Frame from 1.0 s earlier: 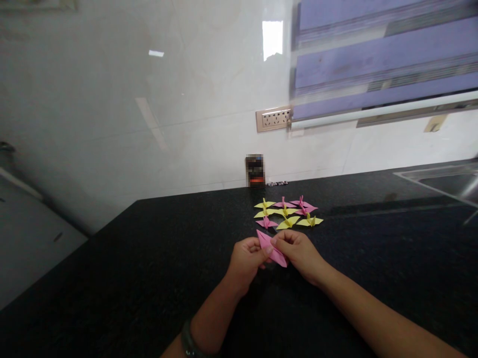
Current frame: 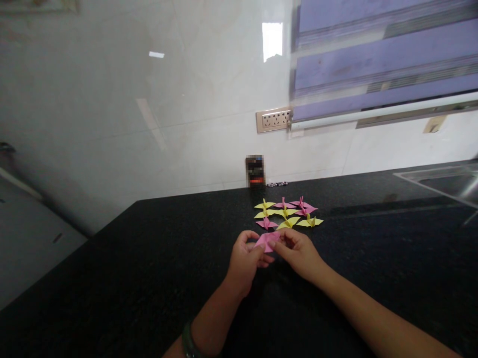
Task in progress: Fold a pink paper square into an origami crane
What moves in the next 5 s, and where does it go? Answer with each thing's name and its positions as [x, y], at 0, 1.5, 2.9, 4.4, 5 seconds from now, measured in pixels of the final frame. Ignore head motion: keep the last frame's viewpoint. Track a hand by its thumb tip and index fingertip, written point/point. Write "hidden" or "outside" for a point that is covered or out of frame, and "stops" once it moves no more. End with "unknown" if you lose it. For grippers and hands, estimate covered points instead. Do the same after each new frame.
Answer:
pink folded origami paper: [267, 242] [269, 244] [268, 256] stops
left hand: [266, 243]/[261, 238] [267, 242]/[268, 236] [269, 245]/[277, 245] [265, 243]/[270, 241] [266, 243]/[271, 243]

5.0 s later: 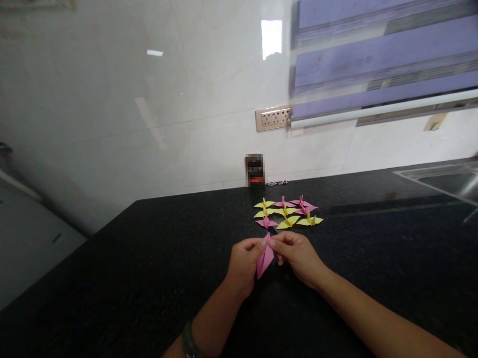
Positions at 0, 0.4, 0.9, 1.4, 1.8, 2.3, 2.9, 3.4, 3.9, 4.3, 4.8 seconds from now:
pink folded origami paper: [265, 256] [266, 256] [266, 256] [266, 255] [267, 254] [267, 254] [264, 249] [265, 239] [266, 245] [267, 252] [270, 254]
left hand: [266, 242]/[271, 242] [267, 242]/[271, 243] [267, 243]/[272, 242] [267, 242]/[272, 245] [266, 244]/[271, 248] [266, 244]/[271, 248] [264, 244]/[269, 247] [266, 248]/[271, 250] [267, 247]/[272, 250] [267, 246]/[272, 249] [269, 248]/[274, 252]
right hand: [272, 241]/[271, 247] [272, 241]/[272, 248] [272, 242]/[271, 246] [272, 243]/[271, 247] [272, 243]/[270, 245] [271, 243]/[270, 245] [270, 244]/[269, 244] [274, 242]/[272, 243] [274, 238]/[268, 239] [271, 244]/[268, 243] [279, 230]/[275, 248]

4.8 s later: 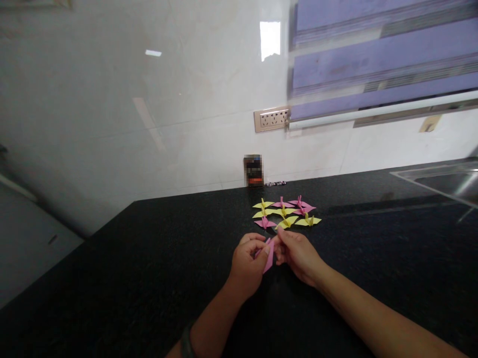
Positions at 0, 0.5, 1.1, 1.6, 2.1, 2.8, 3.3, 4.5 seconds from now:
pink folded origami paper: [268, 255] [266, 257] [265, 242] [266, 243] [266, 244] [268, 244] [269, 246] [271, 249]
left hand: [268, 248]/[273, 253] [267, 244]/[270, 246] [265, 242]/[272, 246] [271, 247]/[276, 251] [275, 250]/[282, 258] [273, 249]/[277, 244] [271, 245]/[276, 253] [274, 249]/[276, 263]
right hand: [278, 231]/[274, 248] [271, 242]/[272, 246] [270, 242]/[271, 243] [272, 242]/[276, 247] [271, 244]/[276, 249] [273, 241]/[276, 246] [272, 242]/[272, 245] [277, 235]/[279, 251]

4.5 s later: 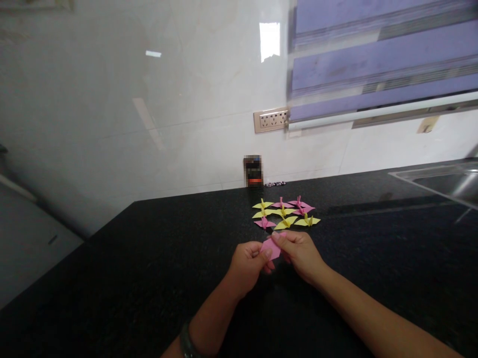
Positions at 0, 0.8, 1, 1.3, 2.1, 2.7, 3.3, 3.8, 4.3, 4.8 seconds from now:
pink folded origami paper: [270, 249] [267, 240] [267, 238] [263, 242] [264, 241] [263, 238] [263, 237] [263, 238] [261, 239] [266, 241]
left hand: [274, 249]/[276, 263] [258, 238]/[260, 246] [261, 239]/[264, 239] [268, 247]/[264, 238] [260, 240]/[262, 240] [267, 244]/[264, 238] [268, 247]/[265, 242] [267, 243]/[264, 244] [265, 242]/[256, 236] [268, 245]/[256, 233]
right hand: [276, 235]/[278, 251] [278, 232]/[281, 241] [281, 229]/[284, 240] [278, 233]/[281, 245] [271, 243]/[269, 234] [273, 241]/[268, 238] [273, 241]/[268, 243] [272, 242]/[269, 246] [271, 243]/[270, 239] [270, 246]/[271, 226]

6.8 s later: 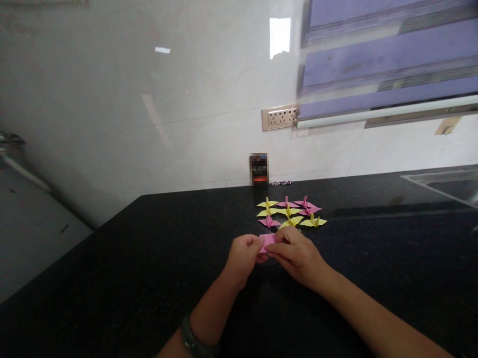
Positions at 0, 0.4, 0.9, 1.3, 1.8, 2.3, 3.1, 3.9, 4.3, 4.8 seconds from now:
pink folded origami paper: [267, 242] [267, 243] [267, 247] [269, 250] [273, 241] [272, 240] [273, 237] [276, 246] [273, 247] [273, 254]
left hand: [265, 237]/[267, 248] [267, 239]/[268, 248] [270, 242]/[273, 245] [273, 244]/[276, 247] [270, 240]/[274, 244] [276, 247]/[280, 257] [276, 247]/[277, 250] [270, 244]/[274, 246] [277, 251]/[275, 246] [274, 249]/[273, 250]
right hand: [275, 252]/[268, 251] [274, 254]/[269, 256] [274, 253]/[271, 258] [274, 251]/[278, 255] [274, 246]/[274, 226] [277, 240]/[273, 234] [278, 240]/[284, 250] [280, 244]/[276, 237] [277, 244]/[272, 245] [280, 248]/[274, 251]

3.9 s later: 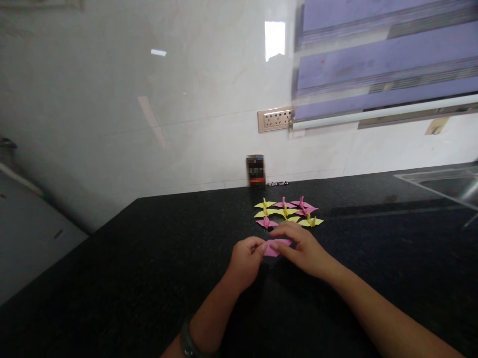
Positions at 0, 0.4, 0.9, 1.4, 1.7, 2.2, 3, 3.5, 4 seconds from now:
left hand: [268, 245]/[272, 247] [274, 252]/[273, 246] [272, 250]/[271, 251] [269, 248]/[272, 250] [270, 246]/[271, 249] [270, 247]/[273, 246] [268, 245]/[268, 249] [261, 238]/[261, 236] [270, 246]/[269, 241]
right hand: [277, 245]/[273, 238] [275, 245]/[270, 246] [278, 249]/[271, 251] [281, 249]/[273, 251] [280, 250]/[273, 252] [275, 244]/[271, 247] [275, 246]/[269, 243] [274, 246]/[270, 244] [276, 240]/[274, 242]

